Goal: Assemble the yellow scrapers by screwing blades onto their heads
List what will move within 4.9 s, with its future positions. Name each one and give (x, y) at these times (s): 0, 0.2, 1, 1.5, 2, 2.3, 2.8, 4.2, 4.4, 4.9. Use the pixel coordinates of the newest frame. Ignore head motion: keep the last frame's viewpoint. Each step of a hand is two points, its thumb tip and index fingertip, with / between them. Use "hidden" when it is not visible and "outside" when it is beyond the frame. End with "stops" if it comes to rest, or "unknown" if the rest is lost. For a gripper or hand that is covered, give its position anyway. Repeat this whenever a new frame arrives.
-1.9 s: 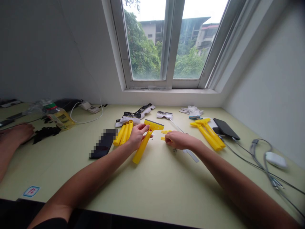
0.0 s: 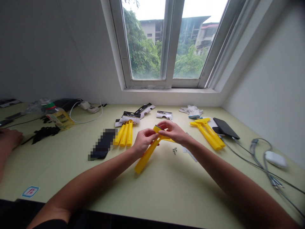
yellow scraper with metal blade: (150, 149) (150, 150) (151, 153) (150, 150) (149, 150) (149, 150) (149, 151) (142, 143) (141, 142) (143, 144)
screwdriver with purple and clear handle: hidden hidden hidden (186, 134) (193, 122) (189, 130) (186, 134) (178, 124) (177, 126) (180, 116)
left hand: (160, 134)/(159, 134) (161, 135)/(159, 135) (162, 137)/(162, 137) (157, 134)/(156, 133) (157, 133)/(155, 134) (156, 133)/(154, 134) (156, 133)/(155, 134) (149, 125)/(146, 126) stops
right hand: (159, 132)/(158, 127) (159, 133)/(158, 132) (161, 135)/(159, 134) (181, 131)/(183, 130) (190, 125)/(189, 125) (193, 130)/(186, 129) (191, 135)/(183, 135) (186, 126)/(184, 122) (184, 128)/(181, 123) (191, 107)/(193, 104)

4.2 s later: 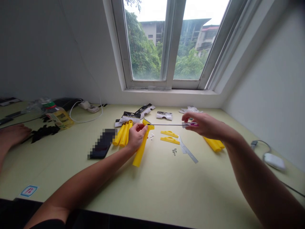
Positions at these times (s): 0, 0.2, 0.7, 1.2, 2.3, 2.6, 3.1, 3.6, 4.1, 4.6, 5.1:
screwdriver with purple and clear handle: (178, 125) (177, 126) (180, 117) (171, 120) (176, 117) (176, 116) (175, 119) (175, 119) (176, 119) (176, 117) (181, 122)
right hand: (186, 126)/(184, 123) (184, 129)/(181, 124) (191, 108)/(193, 105) (183, 117)/(184, 111) (186, 111)/(187, 107) (186, 112)/(186, 108) (187, 112)/(186, 108) (185, 116)/(184, 108) (186, 111)/(188, 108) (187, 110)/(189, 112) unknown

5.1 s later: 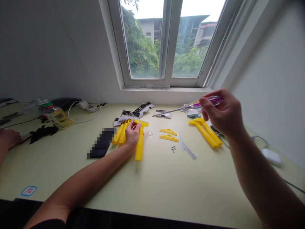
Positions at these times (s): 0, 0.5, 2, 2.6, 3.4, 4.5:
yellow scraper with metal blade: (140, 139) (142, 142) (146, 145) (146, 151) (147, 154) (143, 145)
screwdriver with purple and clear handle: (179, 120) (182, 123) hidden hidden hidden (178, 127)
left hand: (142, 123)/(139, 124) (144, 124)/(142, 125) (150, 126)/(149, 126) (156, 128)/(154, 131) (159, 132)/(158, 136) (151, 124)/(151, 126)

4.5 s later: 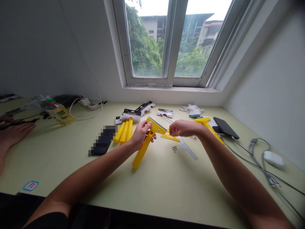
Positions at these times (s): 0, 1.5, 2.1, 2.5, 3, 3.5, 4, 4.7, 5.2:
yellow scraper with metal blade: (145, 144) (160, 126) (165, 133) (172, 135) (164, 137) (165, 139) (150, 139) (148, 140) (148, 140)
left hand: (154, 122)/(154, 125) (159, 137)/(161, 137) (160, 139)/(162, 136) (158, 128)/(153, 122) (155, 123)/(153, 120) (162, 133)/(158, 119) (157, 125)/(157, 124) (157, 124)/(157, 126) (158, 126)/(157, 128)
right hand: (173, 135)/(171, 136) (167, 126)/(165, 127) (164, 129)/(163, 129) (162, 123)/(161, 124) (158, 119)/(158, 121) (160, 118)/(160, 120) (156, 122)/(155, 122) (160, 121)/(157, 121) (159, 120)/(157, 119)

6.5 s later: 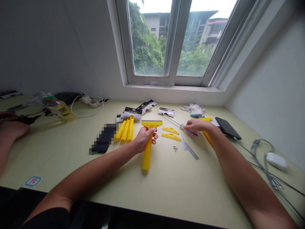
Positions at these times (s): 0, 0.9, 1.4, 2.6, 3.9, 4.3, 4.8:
yellow scraper with metal blade: (149, 144) (148, 148) (148, 149) stops
screwdriver with purple and clear handle: hidden (203, 102) (188, 111) (182, 121) (187, 116) stops
left hand: (159, 130)/(157, 130) (159, 135)/(157, 136) stops

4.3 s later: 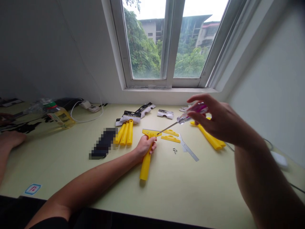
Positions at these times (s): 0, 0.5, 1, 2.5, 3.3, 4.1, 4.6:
screwdriver with purple and clear handle: (181, 120) (180, 119) (182, 119) (180, 118) (178, 118) (177, 118) (189, 108)
left hand: (157, 138)/(155, 139) (157, 138)/(155, 140) (156, 136)/(156, 137) (154, 134)/(151, 137) stops
right hand: (188, 115)/(186, 104) (187, 114)/(185, 103) (188, 112)/(191, 105) (187, 114)/(188, 104) (186, 118)/(185, 106) (184, 118)/(186, 113) (201, 100)/(205, 100)

